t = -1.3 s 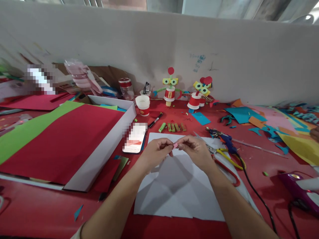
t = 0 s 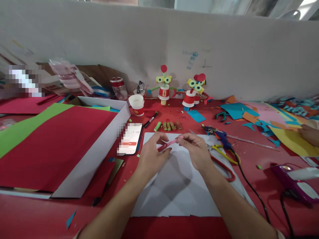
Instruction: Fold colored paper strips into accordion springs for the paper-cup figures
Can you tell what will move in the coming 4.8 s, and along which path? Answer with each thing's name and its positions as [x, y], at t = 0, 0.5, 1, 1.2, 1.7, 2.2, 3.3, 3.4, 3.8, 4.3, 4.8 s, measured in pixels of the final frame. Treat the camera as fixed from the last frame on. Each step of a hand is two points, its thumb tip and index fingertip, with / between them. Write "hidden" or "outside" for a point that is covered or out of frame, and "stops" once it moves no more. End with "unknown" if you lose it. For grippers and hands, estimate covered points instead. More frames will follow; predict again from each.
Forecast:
pink paper strip: [171, 143] [174, 140] [171, 141] [172, 140] [178, 139] [180, 137] [184, 137] [184, 136] stops
left hand: [169, 147]/[169, 141] [170, 144]/[170, 146] [168, 144]/[170, 144] [167, 143]/[168, 145] [170, 144]/[171, 144] [168, 142]/[169, 140] [166, 142]/[167, 141] [169, 144]/[168, 136] [165, 140]/[167, 141] stops

